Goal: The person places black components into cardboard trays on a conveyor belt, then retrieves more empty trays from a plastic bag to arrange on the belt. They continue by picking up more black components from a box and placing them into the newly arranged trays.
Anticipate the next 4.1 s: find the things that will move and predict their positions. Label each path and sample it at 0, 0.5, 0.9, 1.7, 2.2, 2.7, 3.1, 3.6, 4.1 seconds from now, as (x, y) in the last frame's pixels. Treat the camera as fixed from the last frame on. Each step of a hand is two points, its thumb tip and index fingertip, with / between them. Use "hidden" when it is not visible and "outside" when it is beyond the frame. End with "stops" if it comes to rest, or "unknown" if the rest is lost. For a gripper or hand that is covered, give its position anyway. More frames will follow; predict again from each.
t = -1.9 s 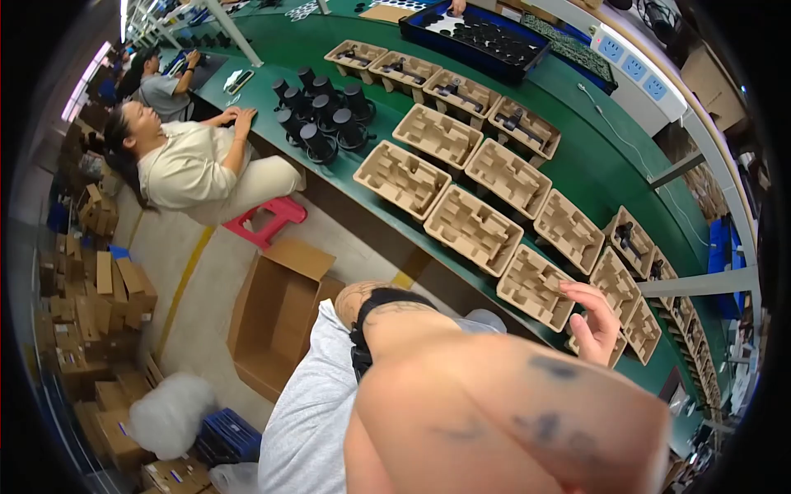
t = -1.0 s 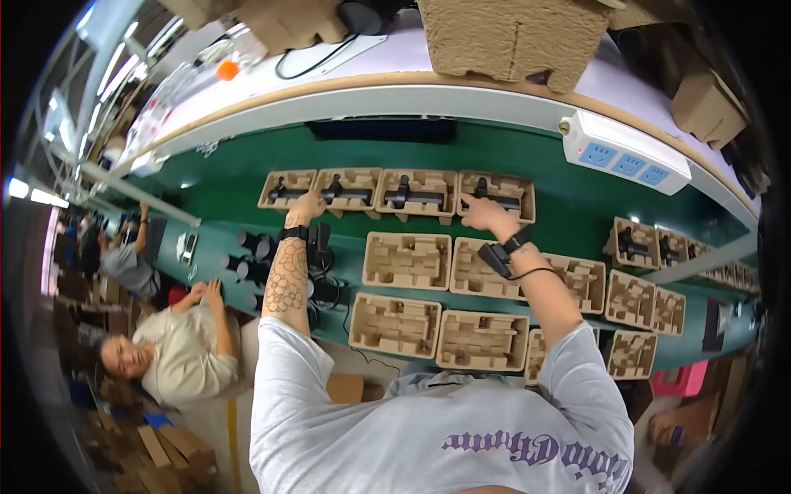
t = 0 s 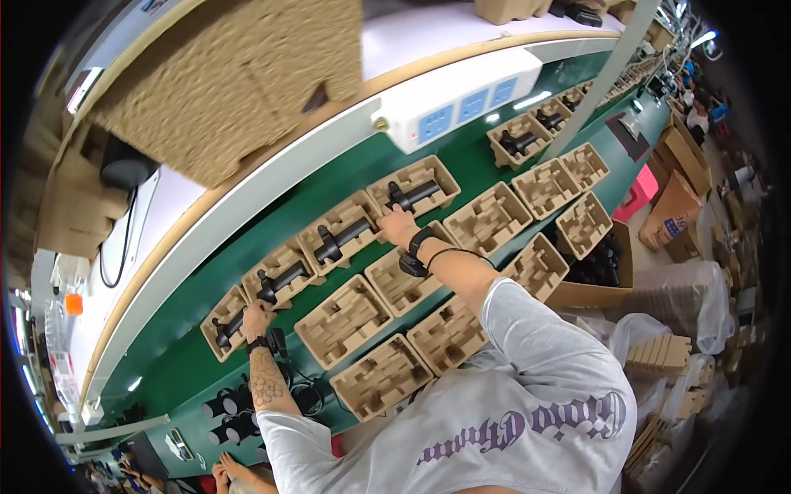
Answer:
pulp tray with black component: (227, 324) (284, 290) (298, 286) (307, 296) (312, 293) (317, 287) (326, 271) stops
pulp tray with black component: (279, 278) (349, 251) (359, 248) (371, 252) (375, 249) (379, 244) (407, 223) stops
pulp tray with black component: (342, 233) (422, 213) (434, 209) (441, 213) (447, 209) (450, 208) (477, 185) stops
pulp tray with black component: (414, 190) (487, 180) (496, 175) (499, 178) (502, 175) (507, 174) (529, 157) stops
left hand: (272, 314)/(266, 309) (337, 292)/(331, 279) (350, 290)/(342, 277) (361, 292)/(351, 284) (366, 287)/(358, 291) (369, 283)/(361, 287) (555, 309)/(550, 274) unknown
right hand: (389, 229)/(385, 224) (459, 216)/(456, 211) (469, 210)/(470, 211) (482, 212)/(467, 197) (480, 213)/(476, 191) (480, 211)/(481, 194) (609, 261)/(577, 250) (552, 277)/(524, 283) (521, 287)/(498, 302)

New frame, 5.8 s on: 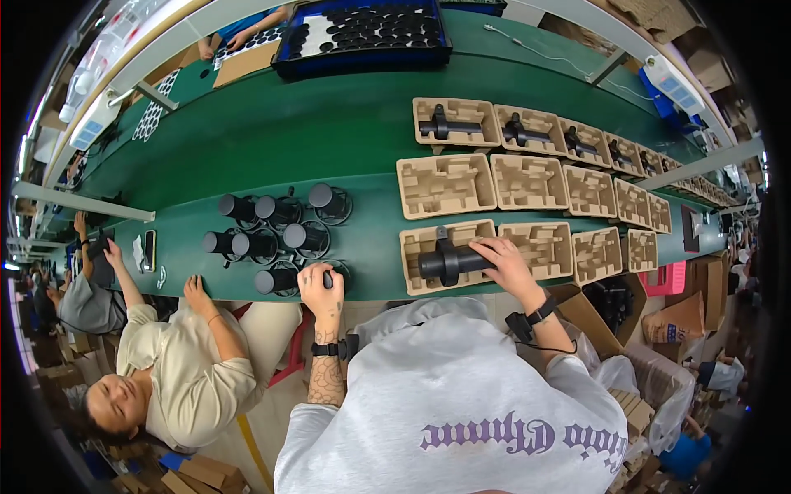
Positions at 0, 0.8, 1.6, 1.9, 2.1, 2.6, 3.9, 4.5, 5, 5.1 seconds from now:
black cylindrical component: (452, 261) (430, 258) (423, 255) stops
black cylindrical component: (307, 237) (307, 237) (407, 189) (432, 175) (431, 178) stops
black cylindrical component: (278, 280) (278, 280) (271, 278) (271, 273) (270, 272) (268, 258) (519, 182) (511, 181) stops
black cylindrical component: (329, 278) (313, 295) (299, 329) (296, 324) (295, 323) (281, 323) (299, 311) (267, 299) (276, 319) (301, 307)
black cylindrical component: (328, 201) (328, 201) (328, 201) (328, 201) (328, 201) (328, 201) (328, 201) (342, 201) (524, 248) (519, 249)
black cylindrical component: (255, 246) (255, 246) (255, 246) (255, 246) (255, 246) (255, 246) (255, 246) (256, 254) (307, 263) (336, 251)
left hand: (330, 271)/(328, 268) (305, 291)/(298, 283) (272, 276)/(253, 272) (271, 269)/(252, 265) (270, 270)/(250, 265) (238, 267)/(252, 265) (261, 261)/(245, 246) (247, 242)/(244, 239) (269, 264)/(269, 247) (289, 249)/(293, 230)
right hand: (489, 270)/(475, 243) (417, 265)/(410, 239) (437, 171)/(443, 167) (459, 155)/(466, 171) (450, 155)/(468, 150) (391, 208)/(393, 189) (466, 162)/(467, 146) (352, 208)/(359, 178) (566, 241)/(563, 234) (558, 241)/(555, 234)

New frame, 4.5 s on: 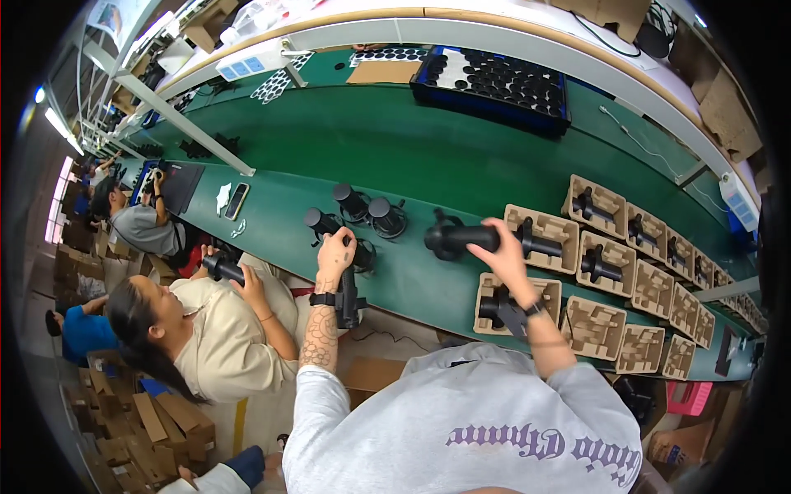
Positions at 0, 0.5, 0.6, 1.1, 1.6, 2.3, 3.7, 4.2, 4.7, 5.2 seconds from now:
black cylindrical component: (347, 296) (377, 319) (409, 317) (496, 318) (563, 366) (545, 341) (642, 284) (650, 293) stops
black cylindrical component: (461, 237) (591, 330) (586, 330) (579, 329) (590, 335) stops
black cylindrical component: (357, 252) (427, 281) (459, 280) (533, 230) (641, 326) (637, 354) stops
black cylindrical component: (386, 217) (386, 217) (386, 217) (386, 217) (386, 217) (386, 217) (386, 217) (386, 217) (386, 217) (401, 235)
black cylindrical component: (321, 224) (321, 224) (321, 224) (321, 224) (321, 224) (321, 224) (321, 224) (321, 224) (321, 224) (337, 236)
black cylindrical component: hidden hidden hidden hidden (404, 275) (404, 275) (404, 275) (370, 271) (356, 275) (338, 273)
left hand: (355, 238)/(352, 233) (392, 267)/(395, 253) (420, 263)/(425, 247) (500, 235)/(522, 232) (602, 314)/(606, 327) (569, 330)/(577, 319) (531, 330)/(528, 319) (374, 262)/(354, 256) (334, 245)/(333, 245) (337, 226)/(324, 215)
right hand: (474, 247)/(489, 224) (625, 333)/(624, 327) (619, 332)/(617, 325) (608, 325)/(617, 315) (628, 349)/(643, 323) (620, 363)/(644, 329) (633, 286)/(640, 270) (678, 312)/(672, 297) (456, 251)/(447, 242) (397, 248)/(397, 226)

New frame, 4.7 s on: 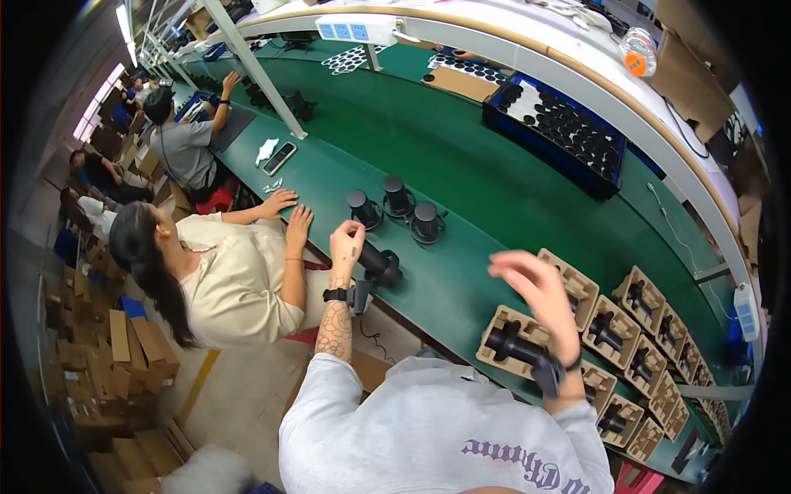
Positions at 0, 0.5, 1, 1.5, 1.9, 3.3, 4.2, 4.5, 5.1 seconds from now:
black cylindrical component: (426, 222) (433, 238) (569, 415) (639, 444) stops
black cylindrical component: (363, 207) (364, 217) (366, 237) (601, 337) (635, 405) (657, 399) stops
black cylindrical component: (376, 263) (355, 254) (377, 324) (585, 431) (618, 455) (649, 437) (673, 415) (675, 425) (672, 412)
left hand: (362, 225)/(359, 225) (368, 207)/(359, 192) (358, 242)/(383, 237) (585, 360)/(591, 383) (626, 409)/(623, 432) (619, 453)/(628, 443) (592, 410)/(598, 412) (603, 404)/(602, 402) (579, 389)/(579, 375)
right hand: (507, 272)/(497, 261) (425, 249)/(432, 228) (563, 460)/(560, 428) (640, 457)/(652, 446) (629, 442)/(645, 431) (627, 453)/(638, 424) (669, 409)/(674, 403) (671, 408)/(679, 407) (666, 396)/(674, 398)

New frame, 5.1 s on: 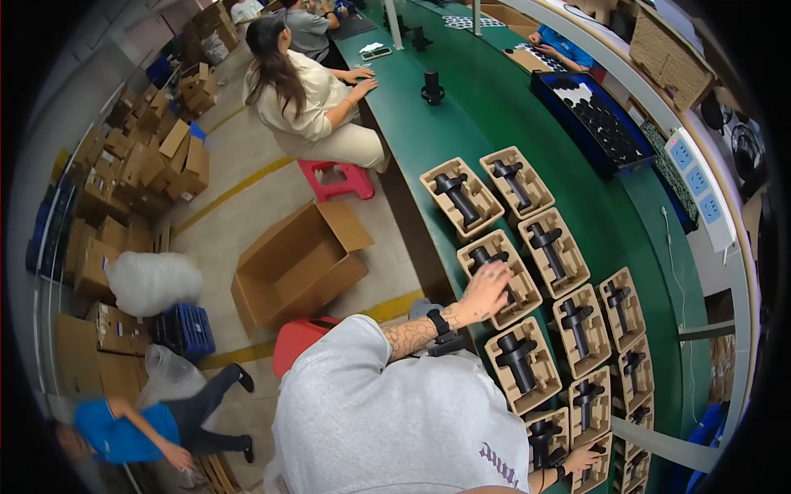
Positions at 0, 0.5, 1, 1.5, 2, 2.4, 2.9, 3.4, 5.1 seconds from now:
molded pulp tray: (517, 182) (517, 182) (514, 183) (512, 176) (518, 110) (510, 124) (512, 123) (522, 107) (522, 107)
molded pulp tray: (554, 251) (554, 251) (550, 252) (550, 242) (558, 156) (548, 170) (551, 171) (559, 158) (559, 158)
molded pulp tray: (582, 330) (582, 330) (579, 331) (582, 321) (593, 228) (581, 240) (582, 244) (584, 268) (591, 224)
black cylindrical component: (512, 182) (512, 182) (506, 180) (504, 173) (512, 110) (506, 124) (508, 124) (520, 107) (520, 107)
black cylindrical component: (548, 249) (548, 249) (545, 248) (545, 240) (554, 155) (544, 169) (546, 171) (555, 157) (555, 157)
black cylindrical component: (576, 326) (576, 326) (575, 329) (577, 319) (590, 225) (578, 235) (580, 238) (581, 264) (585, 221)
left hand: (505, 293)/(510, 273) (510, 282)/(513, 279) (533, 222)/(523, 217) (530, 224)/(521, 219) (535, 144)/(527, 140) (527, 164)/(521, 157) (529, 163)/(520, 159) (508, 138)/(513, 141) (529, 368)/(504, 357)
right hand: (594, 440)/(601, 452) (582, 403)/(588, 402) (564, 295)/(568, 303) (560, 296)/(569, 300) (571, 205)/(580, 210) (555, 219)/(563, 226) (554, 217)/(563, 226) (592, 311)/(588, 313) (609, 446)/(602, 450)

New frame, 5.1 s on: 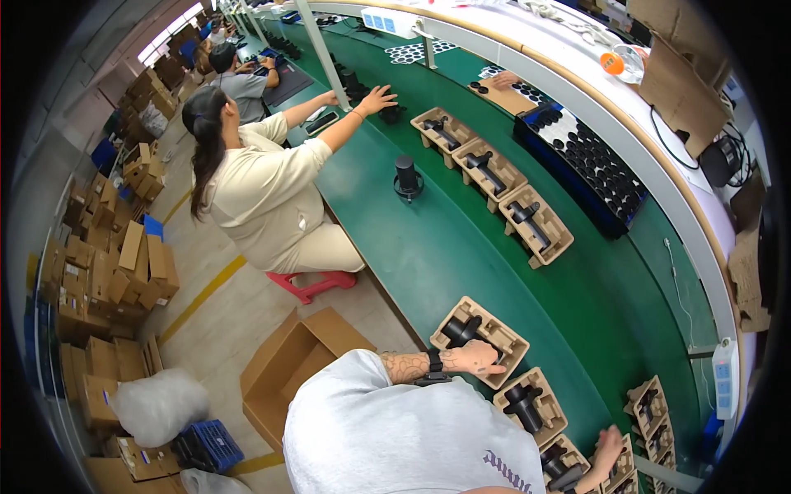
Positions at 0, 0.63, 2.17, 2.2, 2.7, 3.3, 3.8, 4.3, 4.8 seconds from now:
molded pulp tray: (480, 341) (480, 341) (471, 317) (471, 316) (470, 312) (465, 299) (460, 280) (457, 274) (456, 271)
molded pulp tray: (530, 406) (530, 406) (521, 379) (521, 379) (519, 375) (519, 361) (514, 339) stops
molded pulp tray: (562, 464) (562, 464) (558, 442) (558, 442) (554, 439) (557, 418) (556, 397) (553, 398) (550, 401)
black cylindrical component: (471, 337) (471, 337) (464, 314) (464, 313) (463, 309) (459, 299) (454, 280) (452, 276) (451, 272)
black cylindrical component: (524, 406) (524, 406) (514, 381) (514, 381) (512, 376) (512, 364) (508, 340) (505, 338) (502, 337)
black cylindrical component: (560, 469) (560, 469) (550, 444) (549, 443) (546, 439) (549, 414) (548, 394) (544, 394) (540, 400)
left hand: (504, 370)/(480, 363) (510, 369)/(497, 362) (504, 359)/(489, 348) (504, 359)/(489, 347) (506, 354)/(485, 344) (496, 346)/(482, 339) (490, 325)/(484, 323) (484, 318)/(483, 310) (485, 307)/(483, 299)
right hand: (612, 431)/(607, 436) (556, 417)/(573, 428) (547, 414)/(558, 420) (547, 413)/(558, 420) (546, 410)/(551, 425) (550, 397)/(552, 402) (541, 380)/(547, 385) (543, 390)/(547, 391) (545, 394)/(556, 382)

